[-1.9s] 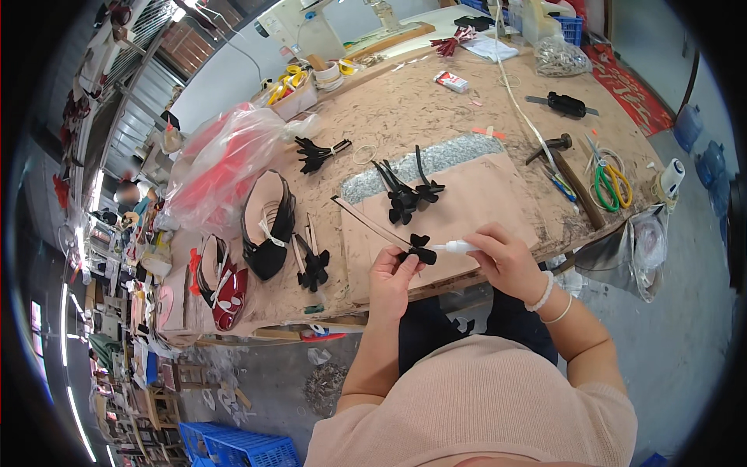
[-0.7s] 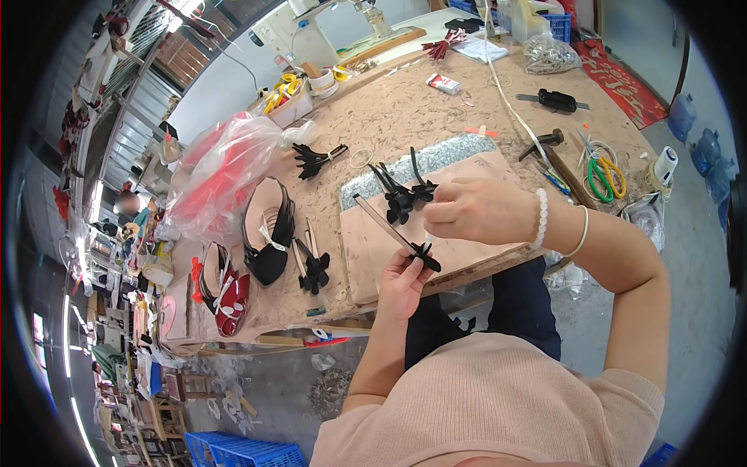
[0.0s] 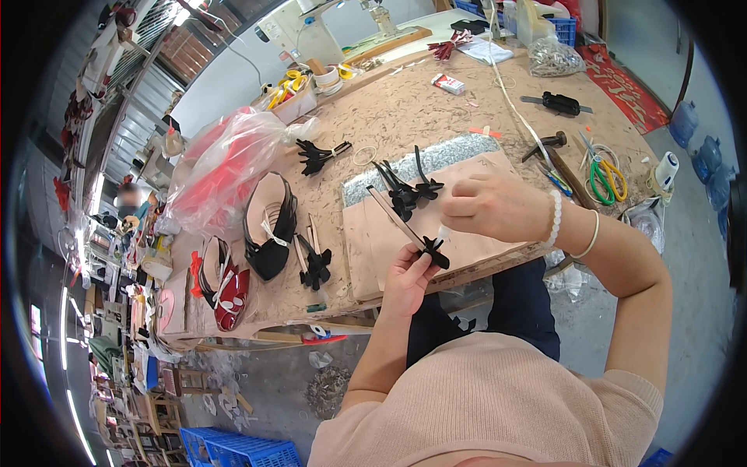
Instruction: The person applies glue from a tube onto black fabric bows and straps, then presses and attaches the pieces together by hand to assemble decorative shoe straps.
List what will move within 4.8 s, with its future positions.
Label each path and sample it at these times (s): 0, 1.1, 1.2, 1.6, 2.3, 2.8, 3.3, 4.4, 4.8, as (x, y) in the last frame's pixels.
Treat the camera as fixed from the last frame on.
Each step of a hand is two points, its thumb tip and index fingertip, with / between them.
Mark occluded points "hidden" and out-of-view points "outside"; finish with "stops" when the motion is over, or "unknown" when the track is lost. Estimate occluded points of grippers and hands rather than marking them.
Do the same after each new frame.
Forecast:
small white glue bottle: (444, 232) (498, 180) (499, 183) (493, 186) stops
black bow strap: (430, 250) (331, 262) (325, 263) stops
black bow strap: hidden hidden hidden (403, 208) (404, 205) (412, 213) (432, 225) (427, 231) (437, 239)
left hand: (425, 256)/(427, 244) (347, 235)/(330, 220) (384, 213)/(377, 198) (375, 185)/(373, 186) (398, 179)/(392, 194) (403, 221)/(399, 221) (419, 227)/(421, 225) (431, 233)/(440, 229) (438, 240)/(439, 235)
right hand: (468, 225)/(460, 220) (495, 194)/(497, 182) (495, 197)/(498, 183) (497, 214)/(504, 196) (434, 248)/(436, 244) (419, 216)/(416, 217) (442, 215)/(441, 221) (420, 226)/(415, 227) (438, 188)/(426, 212)

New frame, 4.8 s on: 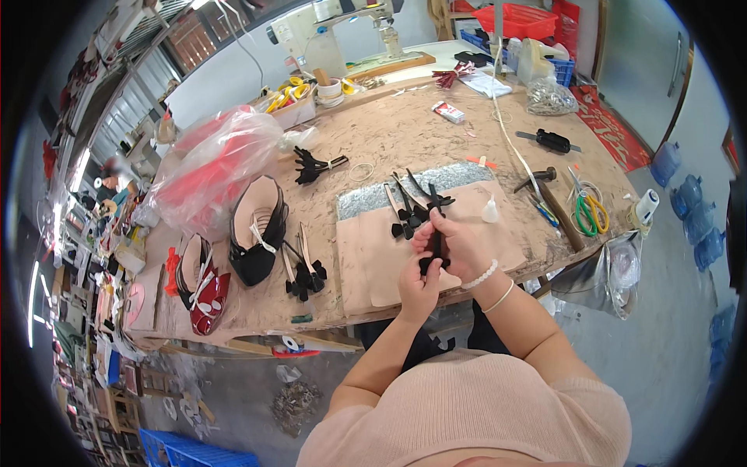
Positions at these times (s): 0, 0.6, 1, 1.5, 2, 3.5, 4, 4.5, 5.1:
small white glue bottle: (490, 210) (490, 210) (490, 210) (490, 210) (448, 247) (424, 237) (424, 237) (432, 235) (436, 251)
black bow strap: (434, 257) (418, 250) (424, 248) (386, 254) (399, 242) (405, 254) (408, 254) (411, 253) (408, 265)
left hand: (434, 258)/(434, 254) (407, 247)/(417, 247) (407, 252)/(413, 249) (393, 258)/(388, 245) (398, 254)/(401, 241) (403, 261)/(407, 254) unknown
right hand: (439, 208)/(426, 231) (435, 240)/(430, 244) (434, 239)/(433, 243) (475, 230)/(479, 226) (463, 251)/(459, 237) (450, 231)/(444, 227) (448, 229)/(443, 226) (455, 231)/(447, 226) (459, 250)/(448, 243)

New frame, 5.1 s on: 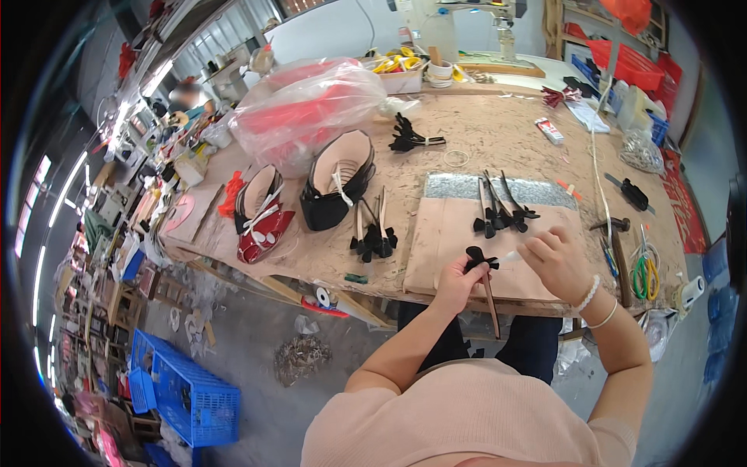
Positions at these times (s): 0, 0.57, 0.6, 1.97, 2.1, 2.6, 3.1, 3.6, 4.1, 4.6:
small white glue bottle: (515, 256) (563, 237) (565, 237) (566, 240) (566, 240) (566, 240) (557, 240) (524, 258) (526, 248) (514, 245)
black bow strap: (484, 224) (484, 224) (484, 224) (495, 259) (494, 258) (503, 260) (477, 254) (488, 258) (489, 265) (491, 266)
left hand: (485, 264)/(487, 261) (408, 230)/(417, 216) (428, 234)/(437, 219) (498, 262)/(500, 262) (496, 259)/(499, 260) (485, 266)/(497, 250) (475, 256)/(479, 250) (483, 264)/(484, 249) (485, 270)/(484, 257) (483, 270)/(487, 262)
right hand: (535, 263)/(529, 253) (561, 247)/(566, 237) (560, 249)/(566, 238) (508, 262)/(505, 261) (510, 260)/(505, 261) (514, 261)/(510, 265) (549, 252)/(554, 237) (537, 271)/(536, 254) (541, 257)/(534, 241) (533, 244)/(530, 239)

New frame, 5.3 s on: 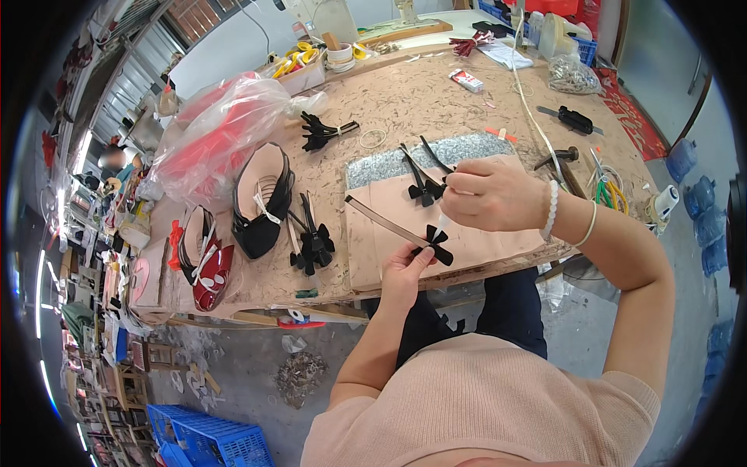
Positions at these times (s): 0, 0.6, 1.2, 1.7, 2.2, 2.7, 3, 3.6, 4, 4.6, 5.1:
small white glue bottle: (445, 218) (450, 232) (510, 189) (516, 193) (516, 193) (516, 193) (517, 189) (479, 200) (504, 195) (504, 195) (508, 189)
black bow strap: (432, 248) (433, 253) (317, 240) hidden hidden hidden hidden hidden hidden hidden hidden
black bow strap: (420, 191) (420, 191) (420, 191) (411, 218) (424, 220) (437, 236) (411, 231) (433, 240) (438, 240) (449, 242) (399, 222)
right hand: (469, 210)/(465, 206) (478, 225)/(467, 219) (506, 201)/(513, 197) (490, 232)/(498, 210) (436, 230)/(433, 236) (449, 226)/(446, 237) (518, 192)/(526, 187) (477, 216)/(478, 204) (503, 227)/(514, 208) (460, 229)/(461, 237) (498, 193)/(510, 193)

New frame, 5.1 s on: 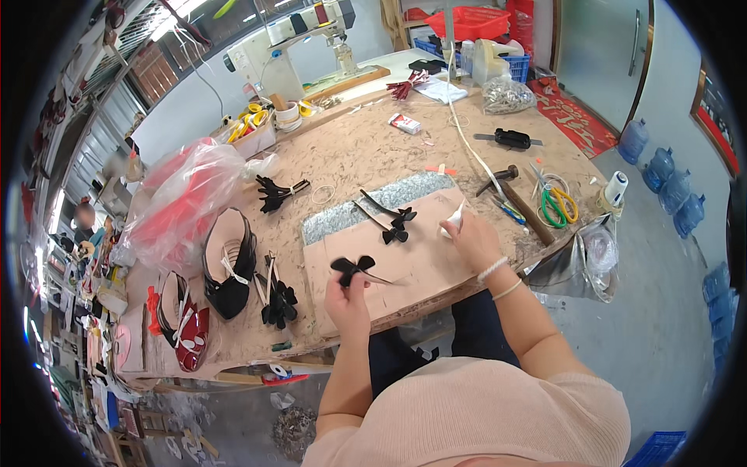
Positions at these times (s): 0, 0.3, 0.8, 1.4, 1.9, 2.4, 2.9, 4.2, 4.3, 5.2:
small white glue bottle: (453, 221) (445, 214) (417, 266) (410, 260) (399, 257) (386, 252) (391, 255) (396, 254) (396, 255) (451, 227)
black bow strap: (354, 270) (371, 263) (375, 267) (373, 270) (380, 265) (378, 265) (378, 267) (384, 266) (375, 268) (294, 281)
left hand: (362, 275)/(356, 267) (367, 268)/(367, 263) (372, 273)/(374, 272) (373, 274)/(376, 271) (370, 271)/(385, 270) (370, 273)/(383, 270) (370, 273)/(383, 271) (380, 272)/(386, 271) unknown
right hand: (445, 226)/(457, 224) (443, 225)/(454, 220) (434, 270)/(429, 258) (429, 260)/(424, 250) (403, 250)/(402, 246) (412, 242)/(414, 239) (417, 248)/(416, 243) (417, 243)/(413, 239) (416, 244)/(414, 240) (460, 236)/(456, 226)

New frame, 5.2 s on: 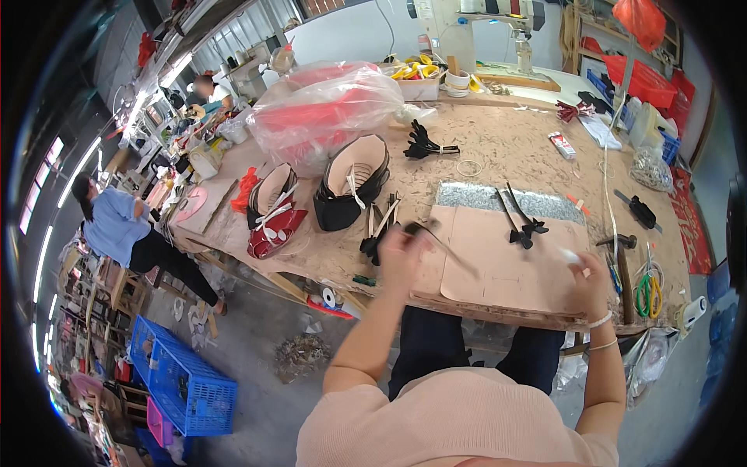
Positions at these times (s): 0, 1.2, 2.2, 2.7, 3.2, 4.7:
small white glue bottle: (571, 257) (584, 250) (584, 250) (584, 250) (584, 250) (541, 273)
black bow strap: (519, 237) (518, 251) (516, 273) (506, 275) (499, 272) (492, 266)
left hand: (429, 235)/(425, 229) (511, 255)/(513, 250) (507, 268)/(508, 277) (498, 282)/(493, 286) (489, 276)/(490, 281) (489, 270)/(496, 267)
right hand: (571, 270)/(573, 259) (530, 268)/(537, 253) (525, 268)/(523, 272) (520, 270)/(519, 272) (501, 284)/(500, 281) (548, 281)/(550, 266)

